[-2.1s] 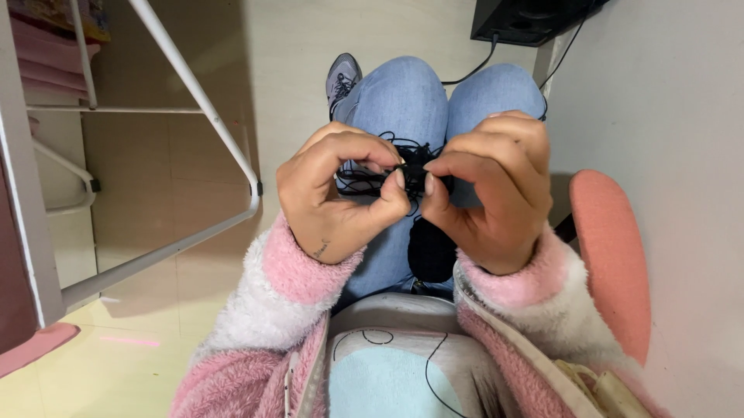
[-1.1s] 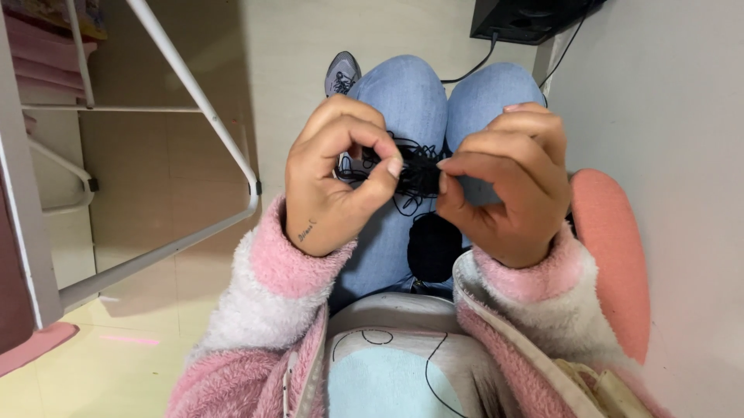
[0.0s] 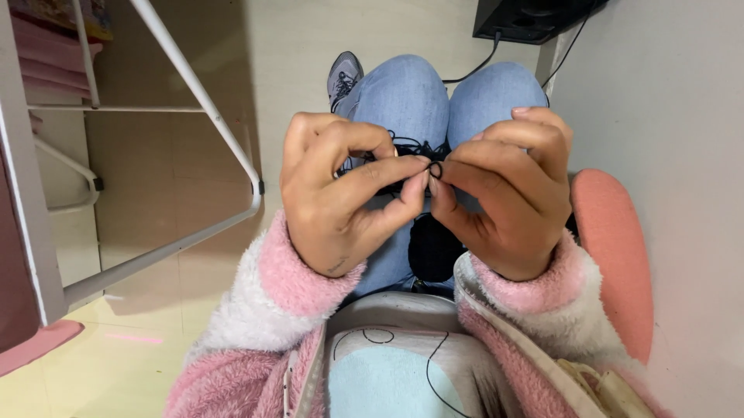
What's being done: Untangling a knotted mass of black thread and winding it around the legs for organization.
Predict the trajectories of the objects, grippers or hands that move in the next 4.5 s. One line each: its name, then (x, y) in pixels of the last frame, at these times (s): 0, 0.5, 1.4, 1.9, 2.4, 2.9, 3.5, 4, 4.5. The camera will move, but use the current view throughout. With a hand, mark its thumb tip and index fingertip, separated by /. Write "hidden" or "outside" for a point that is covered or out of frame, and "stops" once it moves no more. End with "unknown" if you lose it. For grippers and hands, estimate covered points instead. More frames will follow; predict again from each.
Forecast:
tangled clump of black thread: (425, 160) (429, 163) (418, 144) (417, 157) (401, 147) (402, 144) (408, 150) (384, 110) (365, 124)
left hand: (423, 160)/(425, 160) (381, 138)/(381, 133) (394, 149)/(398, 147) (402, 158)/(399, 160) (367, 154)/(370, 148) (347, 159)/(358, 165) (401, 156)/(378, 152) (424, 155)/(404, 67) (376, 125)/(350, 86)
right hand: (434, 174)/(443, 177) (454, 166)/(463, 175) (465, 132)/(465, 140) (437, 158)/(438, 158) (477, 152)/(495, 109) (495, 120)/(498, 126) (561, 127)/(530, 61) (449, 206)/(417, 229) outside/(724, 147)

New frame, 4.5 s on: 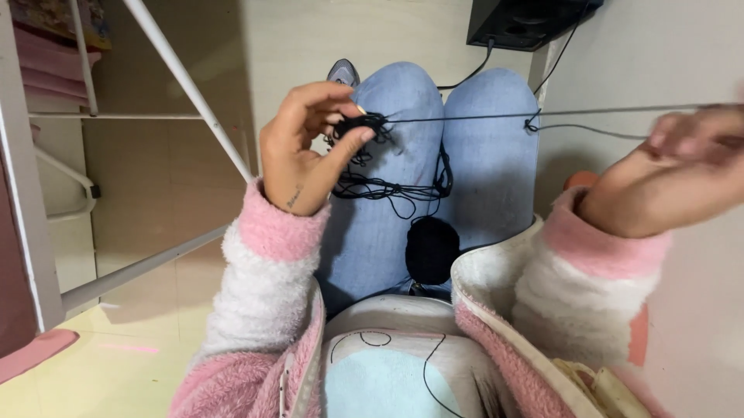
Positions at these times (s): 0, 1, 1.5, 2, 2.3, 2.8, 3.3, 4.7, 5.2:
tangled clump of black thread: (362, 129) (401, 171) (405, 160) (415, 174) (427, 177) (371, 173) (350, 176) (376, 200) (376, 203)
left hand: (373, 130)/(347, 92) (381, 163)/(354, 131) (401, 171)/(408, 163) (411, 188)/(408, 165) (422, 179)/(422, 170) (401, 176)/(392, 171) (376, 161)/(384, 155) (412, 187)/(410, 176) (414, 193)/(412, 179)
right hand: outside/(710, 150) (431, 173)/(433, 174) (431, 179)/(437, 181) (444, 177)/(446, 175) (451, 183)/(452, 163) (586, 114)/(581, 114) (497, 136)/(494, 94) (453, 189)/(442, 179) (437, 176)/(437, 176)

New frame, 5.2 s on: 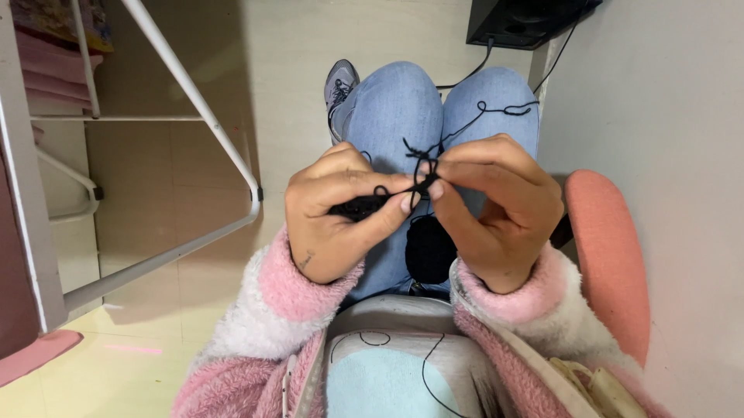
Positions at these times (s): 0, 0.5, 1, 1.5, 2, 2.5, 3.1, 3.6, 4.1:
tangled clump of black thread: (374, 202) (369, 190) (360, 188) (351, 169) (333, 157) (360, 184) (359, 187) (361, 195) (367, 198)
left hand: (413, 192)/(410, 178) (400, 169)/(392, 167) (376, 169)/(379, 159) (369, 156)/(368, 151) (349, 146)/(348, 138) (384, 180)/(382, 169) (379, 178)/(381, 172) (391, 189)/(383, 179) (394, 191)/(394, 182)
right hand: (436, 175)/(436, 175) (423, 187)/(430, 181) (421, 239)/(433, 225) (571, 75)/(553, 85) (536, 140)/(510, 162) (411, 175)/(409, 168) (412, 175)/(412, 178) (423, 177)/(422, 174) (419, 188)/(415, 190)

